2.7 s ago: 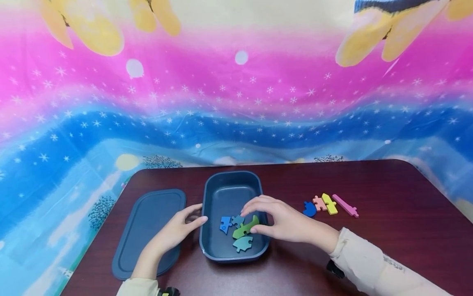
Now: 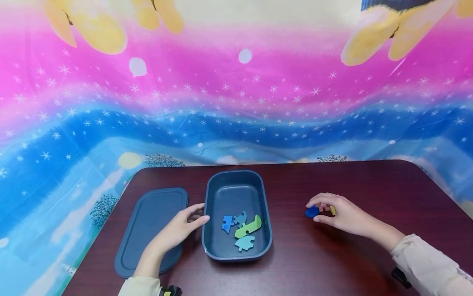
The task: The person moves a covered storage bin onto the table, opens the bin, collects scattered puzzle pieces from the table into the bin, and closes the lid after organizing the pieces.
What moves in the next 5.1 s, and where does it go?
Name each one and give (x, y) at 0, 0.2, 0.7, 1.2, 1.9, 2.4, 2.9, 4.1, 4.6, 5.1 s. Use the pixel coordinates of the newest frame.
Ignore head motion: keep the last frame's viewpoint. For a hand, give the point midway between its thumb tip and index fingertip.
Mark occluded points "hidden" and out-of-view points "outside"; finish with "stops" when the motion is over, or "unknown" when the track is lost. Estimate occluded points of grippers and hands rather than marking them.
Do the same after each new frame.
dark blue rounded puzzle piece: (312, 212) (312, 212) (312, 212) (311, 210) (312, 211) (312, 210) (312, 207) (297, 199) (287, 197) (277, 196)
right hand: (313, 215) (313, 213) (313, 209) (313, 208) (311, 211) (312, 210) (312, 207) (296, 200) (286, 198) (276, 198)

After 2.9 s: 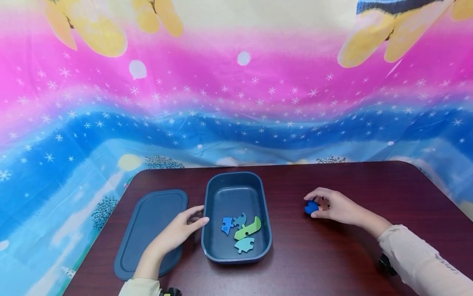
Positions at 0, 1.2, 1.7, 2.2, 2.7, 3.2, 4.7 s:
dark blue rounded puzzle piece: (311, 208) (297, 200) (287, 199) (277, 198) (268, 198) (258, 198) (247, 205)
right hand: (311, 208) (295, 202) (286, 199) (275, 199) (267, 200) (257, 200) (247, 206)

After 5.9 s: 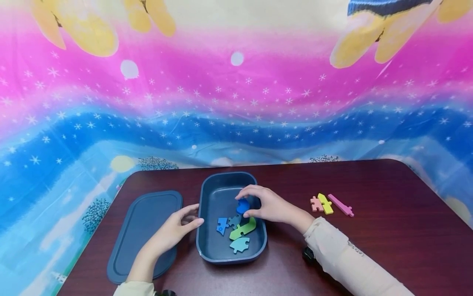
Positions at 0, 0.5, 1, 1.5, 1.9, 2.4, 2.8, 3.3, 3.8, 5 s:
right hand: (243, 208) (243, 208) (243, 207) (248, 207) (260, 205) (275, 205) (287, 205) (300, 207) (310, 207) (315, 204)

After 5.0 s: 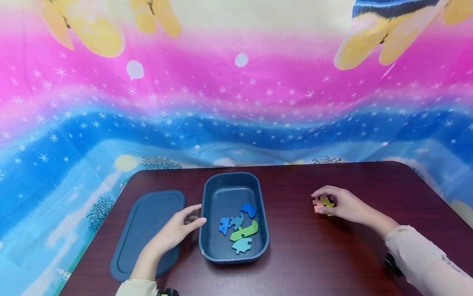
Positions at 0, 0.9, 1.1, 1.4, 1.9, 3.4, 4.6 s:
salmon pink puzzle piece: (319, 206) (318, 206) (318, 206) (317, 206) (315, 207) (298, 210) (272, 207)
right hand: (318, 205) (316, 208) (316, 207) (316, 207) (314, 207) (297, 211) (270, 209)

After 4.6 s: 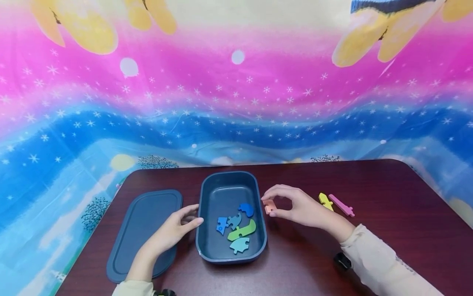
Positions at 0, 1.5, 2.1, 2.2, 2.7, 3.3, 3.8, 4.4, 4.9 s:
salmon pink puzzle piece: (270, 207) (243, 213) (240, 213) (240, 214) (240, 214) (244, 220) stops
right hand: (268, 209) (240, 215) (238, 216) (237, 216) (237, 217) (240, 215) (251, 212) (274, 211) (290, 211)

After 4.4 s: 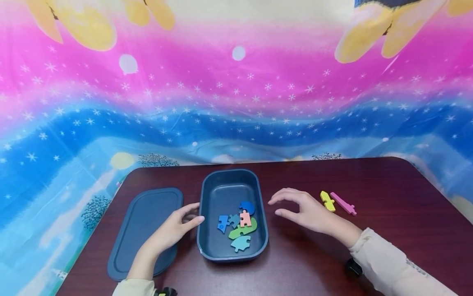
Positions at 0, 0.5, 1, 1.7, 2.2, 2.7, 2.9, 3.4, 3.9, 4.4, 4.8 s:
right hand: (275, 210) (291, 210) (309, 207) (325, 209) (328, 205) (327, 200) (326, 200) (325, 203) stops

